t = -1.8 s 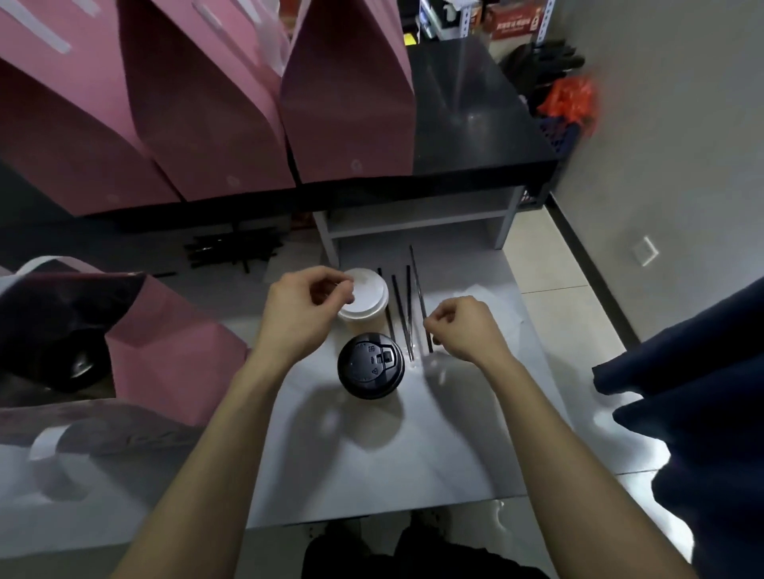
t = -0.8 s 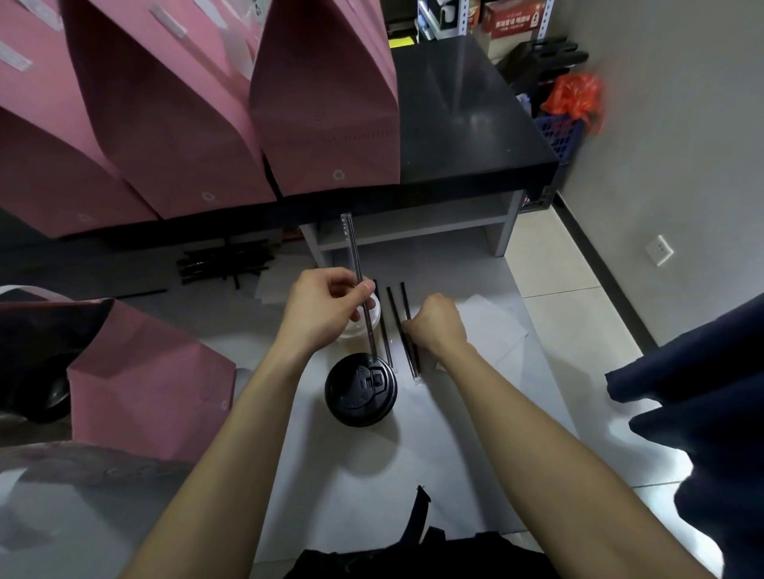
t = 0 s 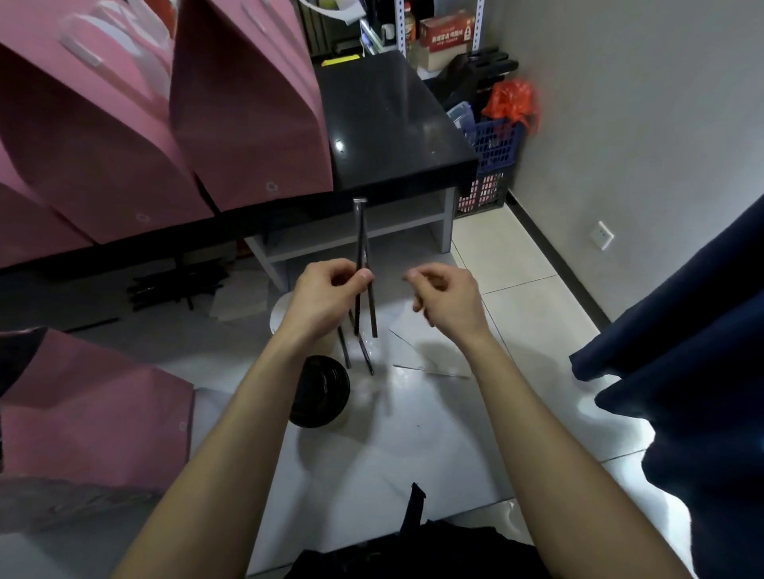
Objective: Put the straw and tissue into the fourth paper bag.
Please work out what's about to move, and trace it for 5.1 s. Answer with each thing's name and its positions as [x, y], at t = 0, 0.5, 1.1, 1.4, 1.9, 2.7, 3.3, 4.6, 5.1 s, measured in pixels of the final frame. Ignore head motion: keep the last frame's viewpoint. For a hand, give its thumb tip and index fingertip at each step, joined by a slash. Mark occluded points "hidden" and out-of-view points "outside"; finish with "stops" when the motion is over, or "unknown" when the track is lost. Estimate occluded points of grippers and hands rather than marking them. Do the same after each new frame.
pair of wrapped black straws: [363, 269] [360, 246] [354, 237] [352, 238] [348, 231] [354, 217] [330, 226] outside hidden
white paper tissues: [427, 340] [419, 316] [393, 275] [390, 280] [384, 271] [399, 283] [363, 288] outside hidden
left hand: [366, 270]/[367, 287] [369, 284]/[369, 276] [367, 256]/[359, 261] [362, 258]/[358, 262] [358, 251]/[356, 254] [370, 235]/[363, 234] [334, 238]/[342, 246] outside outside
right hand: [410, 274]/[406, 281] [425, 322]/[424, 323] [448, 333]/[457, 325] [449, 325]/[452, 322] [444, 286]/[448, 285] [418, 267]/[416, 263] [359, 261]/[359, 270] outside outside

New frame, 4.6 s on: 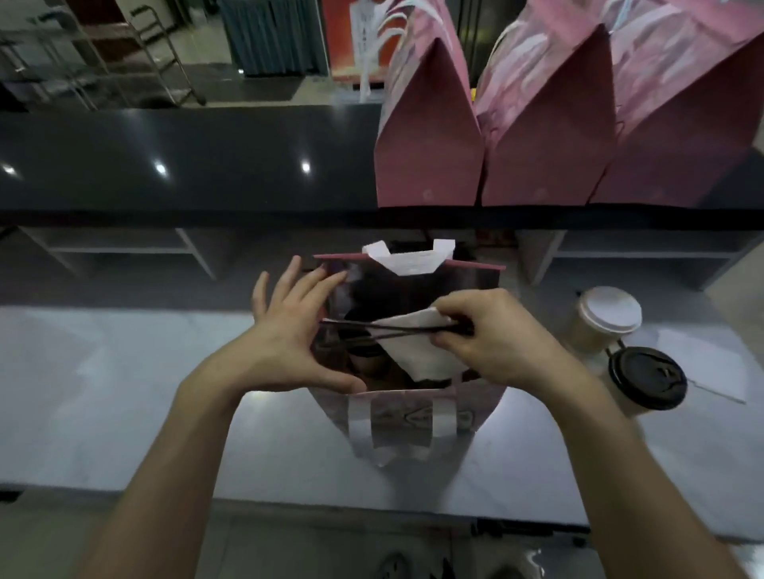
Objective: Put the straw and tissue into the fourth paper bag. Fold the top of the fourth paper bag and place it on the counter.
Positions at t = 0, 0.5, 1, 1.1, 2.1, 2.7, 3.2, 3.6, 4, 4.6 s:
left hand: [364, 385]/[347, 270] [349, 366]/[348, 270] [318, 380]/[320, 291] [322, 370]/[328, 287] [338, 301]/[330, 276] [347, 308]/[335, 283] [337, 313]/[330, 303] [331, 324]/[328, 313] [404, 316]/[392, 291] [393, 324]/[386, 326]
right hand: [436, 333]/[438, 336] [406, 364]/[396, 340] [492, 416]/[499, 336] [487, 400]/[488, 332] [479, 312]/[483, 279] [462, 323]/[473, 292] [473, 322]/[485, 320] [474, 336]/[494, 334] [406, 316]/[421, 297] [418, 326]/[424, 333]

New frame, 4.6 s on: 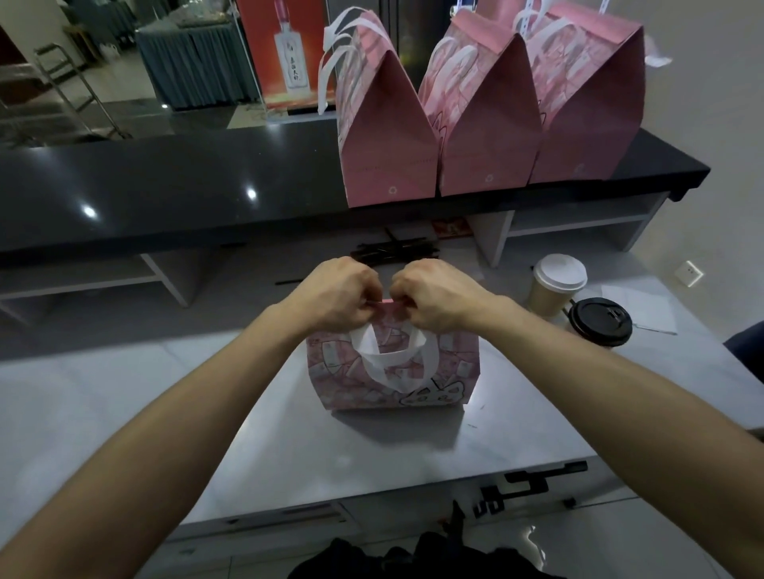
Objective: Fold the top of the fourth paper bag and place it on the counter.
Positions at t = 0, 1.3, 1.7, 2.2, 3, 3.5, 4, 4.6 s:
pink patterned bag with white handles: [394, 353] [389, 350] [395, 364] [389, 356] [222, 290] [236, 147] [262, 148] [291, 135]
left hand: [382, 309]/[375, 312] [320, 289]/[331, 286] [282, 310]/[288, 280] [391, 463]/[336, 358] [210, 414]/[135, 277] [234, 230]/[175, 116] [256, 202]/[209, 114] [284, 180]/[238, 104]
right hand: [405, 306]/[411, 312] [459, 310]/[466, 315] [397, 370]/[421, 358] [422, 456]/[443, 355] [237, 407]/[287, 266] [248, 224]/[289, 124] [322, 282]/[343, 249] [332, 344]/[347, 317]

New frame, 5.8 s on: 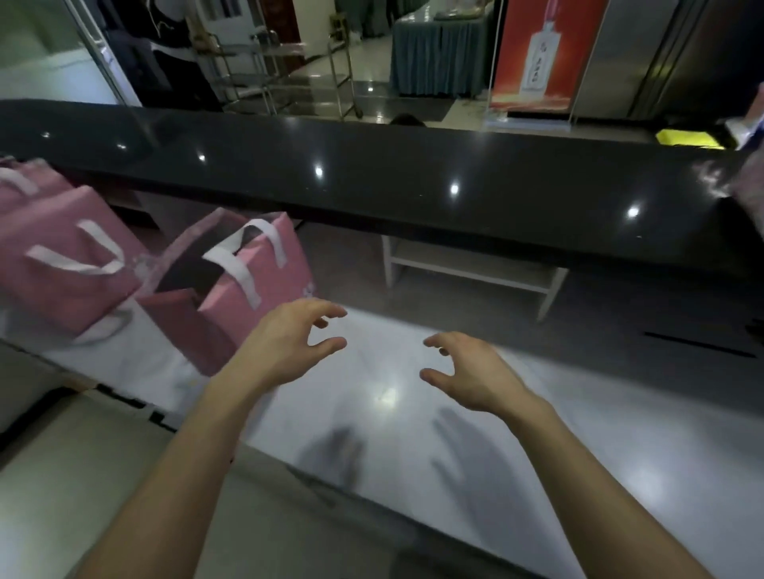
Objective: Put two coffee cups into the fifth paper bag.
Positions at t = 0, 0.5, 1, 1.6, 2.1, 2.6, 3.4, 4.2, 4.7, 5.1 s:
pink patterned bag with white handles: [229, 290] [258, 301] [302, 318] [545, 437] outside outside outside stops
left hand: [346, 339]/[346, 313] [172, 286]/[177, 268] [179, 259]/[199, 248] [474, 362]/[486, 364] outside outside outside outside outside outside
right hand: [421, 369]/[425, 338] [253, 248]/[275, 284] [312, 264]/[321, 280] [657, 365]/[649, 387] outside outside outside unknown

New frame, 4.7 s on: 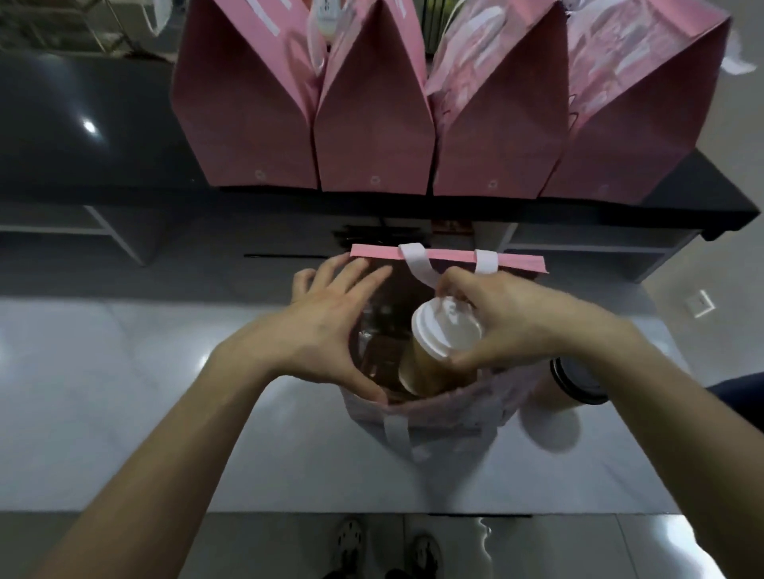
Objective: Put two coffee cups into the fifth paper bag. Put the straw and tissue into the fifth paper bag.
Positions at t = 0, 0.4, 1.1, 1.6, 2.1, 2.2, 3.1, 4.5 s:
paper coffee cup with white lid: [439, 344] [396, 350] [404, 336] stops
paper coffee cup with black lid: [573, 382] [573, 382] [573, 382] [600, 321] [505, 294] [476, 307] [454, 341] [478, 348]
left hand: [391, 399]/[390, 260] [399, 407]/[386, 253] [467, 304]/[468, 281] [490, 322]/[484, 317] [428, 377]/[443, 241] [433, 377]/[440, 234] [439, 383]/[443, 247] [591, 274]/[572, 250]
right hand: [452, 365]/[442, 298] [415, 371]/[384, 303] [580, 265]/[547, 261] [578, 327]/[616, 289] [492, 316]/[482, 237] [470, 332]/[465, 257] [470, 341]/[450, 293] [561, 342]/[577, 350]

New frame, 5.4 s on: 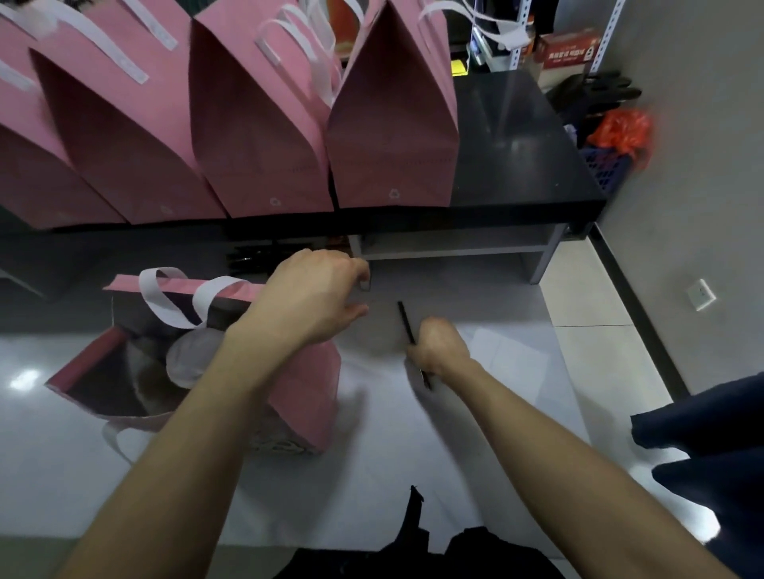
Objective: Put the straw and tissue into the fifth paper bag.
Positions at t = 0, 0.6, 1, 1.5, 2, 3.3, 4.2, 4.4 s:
pair of wrapped black straws: [414, 344] [443, 344] [422, 324] [453, 306] [414, 281] [499, 303] [137, 210] [59, 319]
white paper tissues: [510, 364] [510, 364] [497, 355] [485, 338] [522, 321] [500, 322] [178, 215] [98, 326]
left hand: [373, 298]/[368, 269] [401, 351]/[407, 354] [414, 349]/[414, 352] [463, 331]/[448, 329] [419, 311]/[412, 314] [458, 319]/[460, 317] [155, 305]/[158, 295] [149, 367]/[156, 323]
right hand: [418, 348]/[424, 350] [492, 342]/[492, 334] [501, 369]/[510, 364] [513, 336]/[503, 336] [545, 328]/[528, 331] [507, 315]/[510, 326] [205, 217]/[194, 170] [140, 315]/[127, 293]

